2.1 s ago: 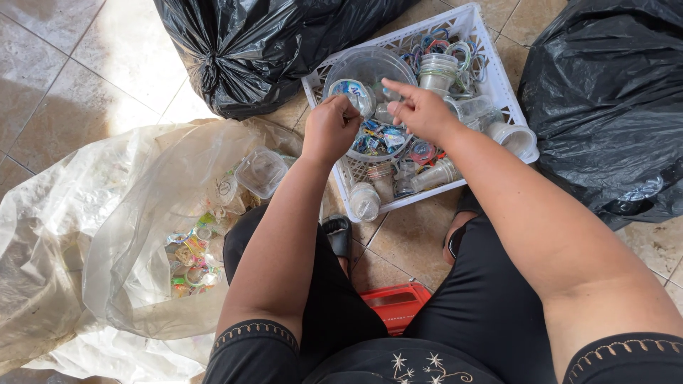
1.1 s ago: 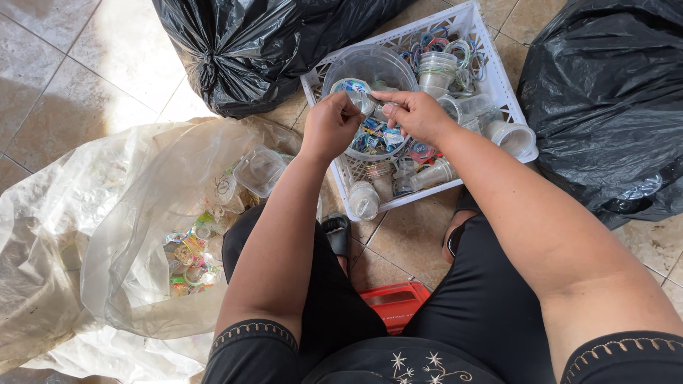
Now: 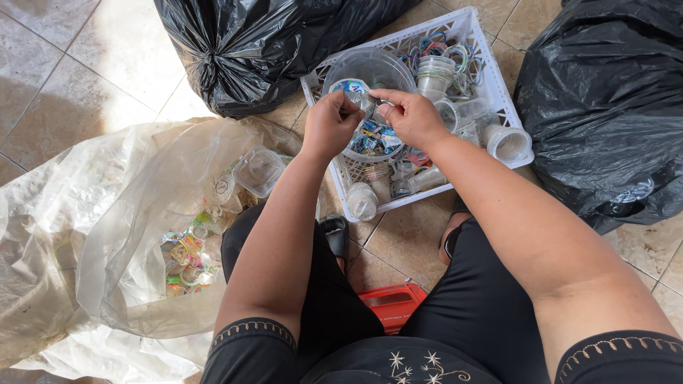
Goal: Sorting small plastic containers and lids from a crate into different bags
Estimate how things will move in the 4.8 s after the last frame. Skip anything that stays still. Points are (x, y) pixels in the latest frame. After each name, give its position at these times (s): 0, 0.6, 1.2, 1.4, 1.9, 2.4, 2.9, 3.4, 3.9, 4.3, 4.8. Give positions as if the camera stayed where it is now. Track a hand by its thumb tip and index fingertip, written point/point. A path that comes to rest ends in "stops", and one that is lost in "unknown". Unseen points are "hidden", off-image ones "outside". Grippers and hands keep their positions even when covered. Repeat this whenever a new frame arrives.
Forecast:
blue and white film lid: (349, 89) (356, 89) (353, 88) (352, 88) (353, 90) (351, 91) (360, 97) (370, 92) (366, 98) (368, 90) (367, 99)
right hand: (382, 108)/(372, 95) (410, 87)/(404, 68) (385, 119)/(376, 94) (385, 120)/(376, 97) (384, 117)/(374, 96) (385, 115)/(374, 93) (386, 117)/(374, 95) (389, 109)/(377, 96) (384, 107)/(373, 94) (390, 101)/(380, 87) (386, 112)/(376, 89)

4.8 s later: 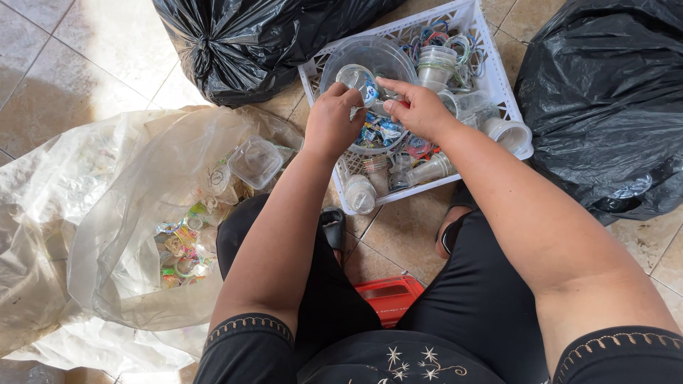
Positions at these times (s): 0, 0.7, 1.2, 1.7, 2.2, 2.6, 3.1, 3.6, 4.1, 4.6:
clear crumpled plastic cup: (356, 85) (354, 88) (353, 89) (357, 89) (352, 89) (356, 92) (353, 92) (368, 90) (369, 89) (374, 98)
red utility knife: hidden hidden hidden hidden (381, 100) (407, 120) (439, 145) (406, 104) (420, 88) (411, 99)
left hand: (363, 112)/(359, 108) (366, 105)/(357, 108) (364, 107)/(355, 108) (365, 110)/(359, 108) (363, 106)/(359, 108) (368, 107)/(361, 111) (339, 86)/(341, 88) (344, 85)/(348, 91) (336, 86)/(345, 96) (353, 93)/(352, 94)
right hand: (388, 104)/(378, 80) (386, 102)/(374, 89) (391, 97)/(381, 82) (388, 108)/(377, 95) (387, 108)/(377, 96) (403, 88)/(398, 75) (393, 98)/(397, 89) (372, 113)/(389, 90) (393, 103)/(398, 88) (377, 113)/(390, 75)

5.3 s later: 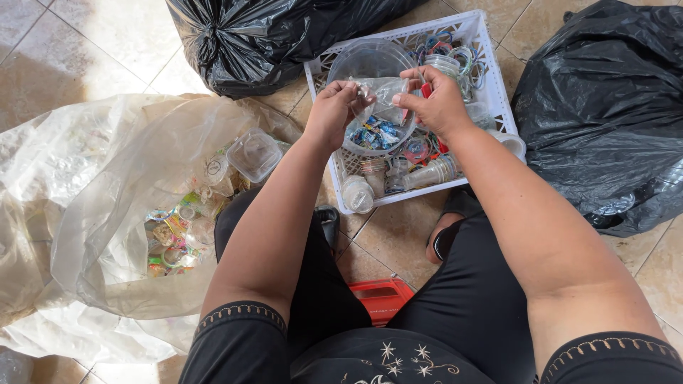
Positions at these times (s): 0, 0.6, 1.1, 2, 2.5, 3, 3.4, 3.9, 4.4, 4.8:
clear crumpled plastic cup: (381, 95) (384, 93) (381, 98) (382, 91) (382, 96) (379, 94) (372, 92) (379, 95) (362, 119) (344, 150)
red utility knife: (432, 111) (438, 119) (434, 118) (436, 116) (437, 119) (436, 119) (431, 119) (432, 114) (430, 115) (370, 132)
left hand: (352, 85)/(355, 87) (369, 85)/(371, 95) (365, 88)/(373, 92) (372, 92)/(376, 87) (362, 83)/(376, 92) (365, 90)/(382, 86) (357, 84)/(378, 85) (346, 72)/(374, 80) (334, 93)/(332, 101) (325, 138)/(315, 119)
right hand: (397, 101)/(401, 77) (401, 89)/(410, 83) (396, 96)/(404, 83) (405, 90)/(405, 85) (399, 89)/(406, 86) (402, 89)/(403, 87) (393, 103)/(396, 79) (398, 91)/(402, 75) (388, 108)/(399, 89) (346, 156)/(362, 128)

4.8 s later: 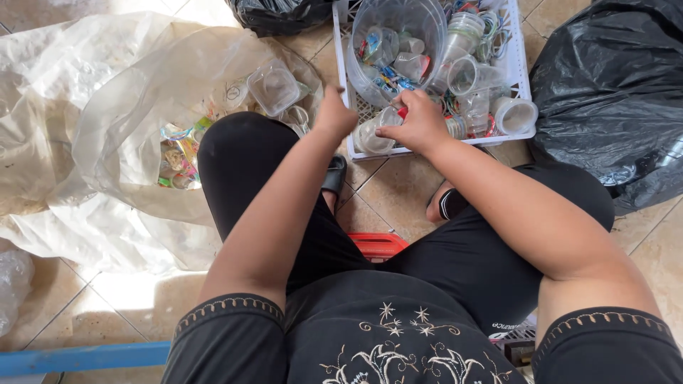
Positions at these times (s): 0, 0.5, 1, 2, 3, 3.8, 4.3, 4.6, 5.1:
clear crumpled plastic cup: (382, 126) (370, 122) (370, 123) (369, 128) (372, 131) (328, 161) hidden hidden hidden
red utility knife: (403, 112) (410, 148) (407, 147) (400, 151) (407, 152) (433, 121) (516, 103) (515, 140) (518, 142)
stack of clear plastic cups: (369, 139) (370, 126) (370, 127) (369, 133) (379, 135) (381, 152) stops
left hand: (351, 112)/(342, 91) (384, 143)/(353, 118) (383, 142)/(360, 117) (378, 148)/(362, 121) (375, 149)/(365, 124) (311, 109)/(307, 84) (221, 172)/(209, 164) (212, 179)/(200, 167) (214, 181)/(208, 181)
right hand: (375, 134)/(395, 107) (380, 88)/(386, 90) (386, 125)/(389, 122) (389, 132)/(387, 134) (388, 133)/(393, 135) (421, 81)/(419, 78) (490, 61)/(488, 56) (493, 108)/(490, 104) (496, 110)/(494, 105)

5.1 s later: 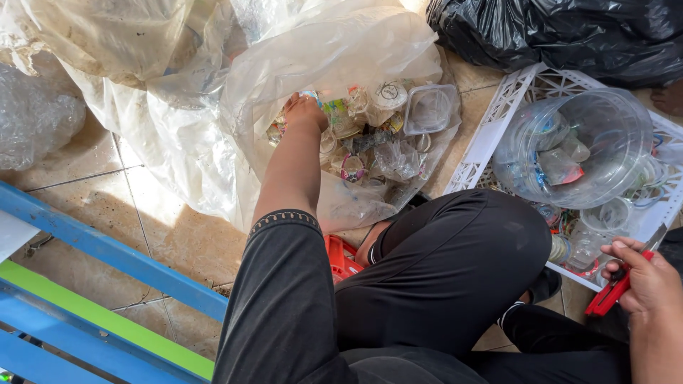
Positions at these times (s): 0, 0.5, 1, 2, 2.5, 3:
red utility knife: (618, 286) (614, 280) (602, 274) (619, 279) outside outside
plastic cup with blue-green lid: hidden (314, 111) (307, 95) (341, 93) (432, 94) outside
left hand: (317, 114)/(310, 108) (334, 129)/(319, 127) (323, 108)/(312, 101) (363, 106)/(354, 102) (421, 114)/(412, 105) outside/(678, 229)
right hand: (621, 245)/(620, 240) (617, 241)/(617, 235) (605, 236)/(607, 230) (620, 243)/(621, 237) outside (667, 280)/outside

